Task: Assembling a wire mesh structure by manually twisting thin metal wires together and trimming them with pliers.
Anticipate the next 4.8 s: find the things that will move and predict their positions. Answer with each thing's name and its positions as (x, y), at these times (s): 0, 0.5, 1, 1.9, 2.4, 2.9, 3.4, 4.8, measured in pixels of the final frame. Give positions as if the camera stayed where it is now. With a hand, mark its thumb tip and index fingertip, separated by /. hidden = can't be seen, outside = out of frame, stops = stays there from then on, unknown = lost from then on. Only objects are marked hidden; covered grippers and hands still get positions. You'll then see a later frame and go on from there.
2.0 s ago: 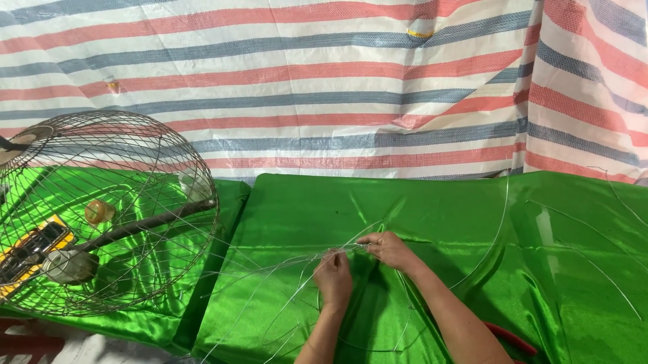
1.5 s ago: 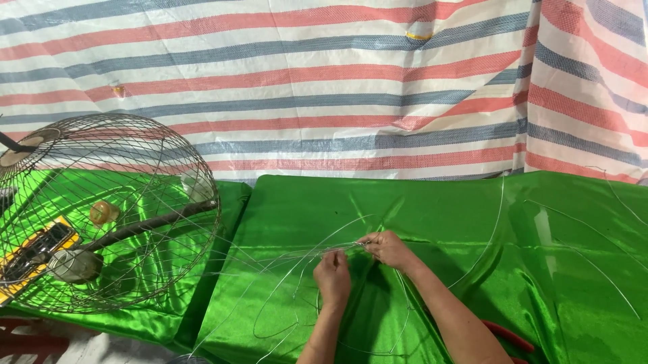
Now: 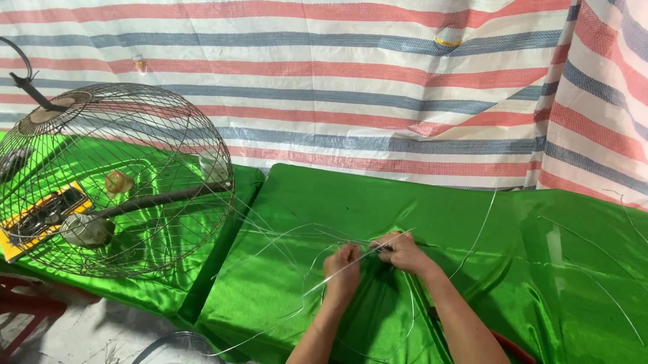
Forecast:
silver wire mesh piece with loose strands: (362, 253) (360, 252) (364, 251) (360, 252) (361, 252) (357, 254) (355, 252) (350, 259)
left hand: (353, 248)/(359, 259) (353, 248)/(354, 260) (356, 248)/(358, 254) (353, 247)/(355, 253) (353, 247)/(356, 258) (350, 244)/(354, 249) (345, 242)/(349, 248) (340, 247)/(346, 257)
right hand: (383, 257)/(370, 247) (373, 256)/(368, 252) (371, 254)/(370, 255) (371, 263)/(368, 257) (373, 261)/(367, 259) (366, 254)/(363, 260) (361, 251)/(358, 252) (367, 254)/(361, 258)

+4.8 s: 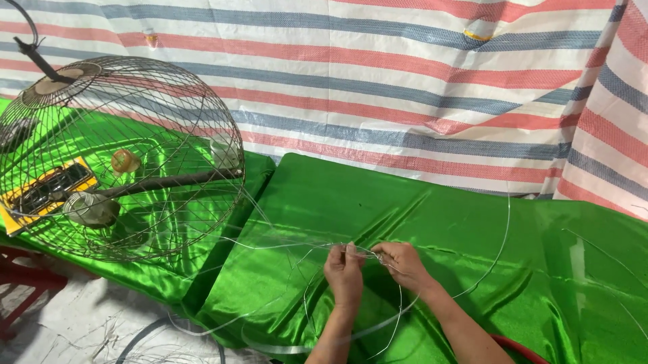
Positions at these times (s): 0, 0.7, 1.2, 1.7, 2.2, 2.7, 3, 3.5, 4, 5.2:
silver wire mesh piece with loose strands: (359, 258) (360, 262) (361, 263) (361, 267) (363, 270) (363, 276) (361, 278) (357, 278) (360, 282) (366, 289)
left hand: (350, 246)/(356, 256) (352, 249)/(356, 258) (355, 249)/(362, 259) (361, 250)/(368, 259) (367, 253)/(372, 259) (367, 255)/(377, 260) (358, 252)/(371, 264) (357, 249)/(367, 254) (357, 249)/(375, 244) (373, 261)/(386, 261)

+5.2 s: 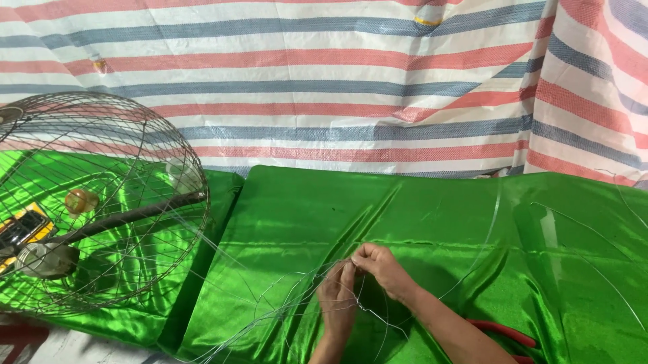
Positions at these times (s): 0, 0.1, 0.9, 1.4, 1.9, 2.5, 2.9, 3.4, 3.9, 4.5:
silver wire mesh piece with loose strands: (348, 294) (348, 294) (344, 298) (345, 299) (345, 301) (346, 299) (347, 300) (342, 305) (338, 306) (337, 309)
left hand: (351, 265)/(364, 263) (345, 273)/(346, 266) (338, 269)/(346, 269) (340, 270)/(348, 273) (342, 280)/(352, 280) (340, 275)/(350, 270) (349, 275)/(354, 272) (338, 272)/(346, 277) (333, 275)/(342, 281) (332, 279)/(342, 285)
right hand: (353, 259)/(354, 263) (354, 259)/(357, 264) (354, 265)/(355, 266) (356, 267)/(356, 268) (357, 268)/(355, 271) (356, 265)/(355, 268) (358, 265)/(357, 267) (352, 269)/(348, 271) (351, 274)/(345, 277) (349, 278)/(346, 282)

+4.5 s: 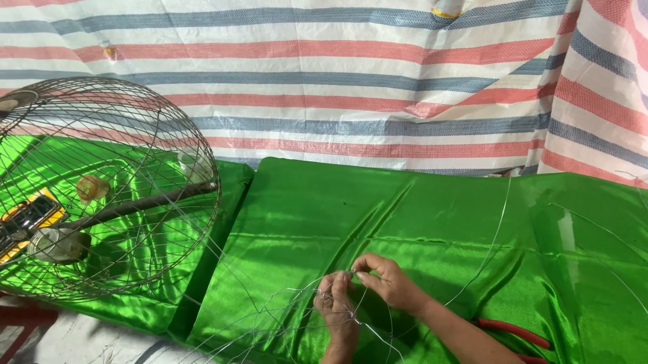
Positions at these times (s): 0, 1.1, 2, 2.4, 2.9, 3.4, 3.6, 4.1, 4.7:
silver wire mesh piece with loose strands: (345, 305) (350, 302) (355, 296) (352, 292) (354, 282) (353, 286) (353, 288) (356, 292) (358, 293)
left hand: (341, 275)/(351, 281) (354, 274)/(361, 271) (355, 271)/(358, 267) (353, 271)/(359, 268) (353, 277)/(351, 272) (337, 294)/(337, 281) (335, 292)/(340, 280) (350, 289)/(357, 282) (361, 288)/(357, 284)
right hand: (359, 275)/(355, 279) (366, 271)/(363, 270) (367, 262)/(368, 267) (367, 269)/(358, 260) (370, 258)/(374, 265) (370, 260)/(373, 267) (370, 261)/(375, 267) (369, 263)/(374, 268) (364, 273)/(370, 280)

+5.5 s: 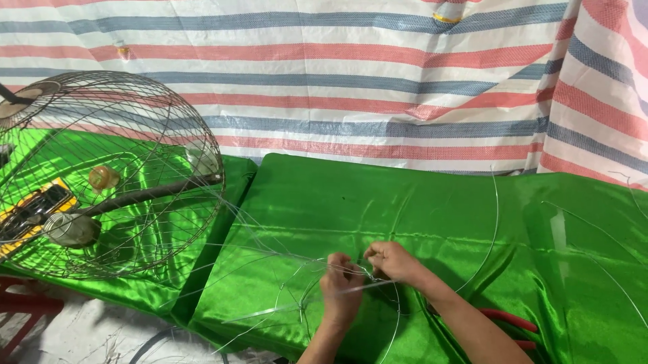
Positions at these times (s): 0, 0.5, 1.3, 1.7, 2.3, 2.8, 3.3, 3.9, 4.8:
silver wire mesh piece with loose strands: (353, 279) (349, 280) (348, 284) (346, 286) (347, 291) (350, 296) (350, 297) (349, 300) (356, 293)
left hand: (354, 268)/(350, 264) (346, 263)/(340, 262) (346, 266)/(338, 271) (345, 265)/(336, 269) (343, 268)/(332, 271) (344, 280)/(338, 278) (348, 272)/(341, 270) (346, 275)/(338, 276) (349, 314)/(325, 293)
right hand: (370, 258)/(366, 263) (368, 261)/(361, 255) (363, 262)/(359, 263) (368, 263)/(360, 261) (366, 267)/(358, 266) (369, 271)/(361, 271) (369, 269)/(365, 274) (369, 276)/(366, 283) (374, 263)/(372, 266)

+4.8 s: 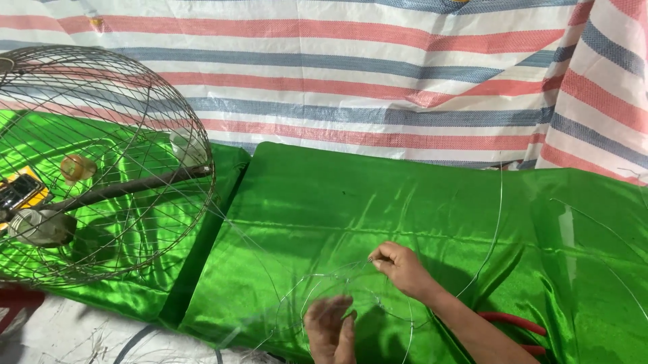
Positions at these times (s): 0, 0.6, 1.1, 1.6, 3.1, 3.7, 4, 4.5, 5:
silver wire mesh piece with loose strands: (356, 293) (359, 297) (352, 299) (352, 301) (356, 301) (353, 304) (350, 307) (356, 303) (358, 297)
left hand: (351, 319)/(325, 297) (364, 270)/(367, 269) (355, 266)/(365, 269) (355, 266)/(364, 274) (362, 276)/(376, 292) (356, 284)/(366, 277) (356, 283)/(369, 284) (361, 283)/(369, 280) (348, 308)/(355, 293)
right hand: (376, 262)/(373, 265) (372, 265)/(370, 269) (369, 268)/(361, 269) (368, 269)/(361, 268) (377, 264)/(367, 265) (377, 267)/(369, 272) (376, 272)/(368, 276) (371, 271)/(370, 274) (376, 260)/(379, 266)

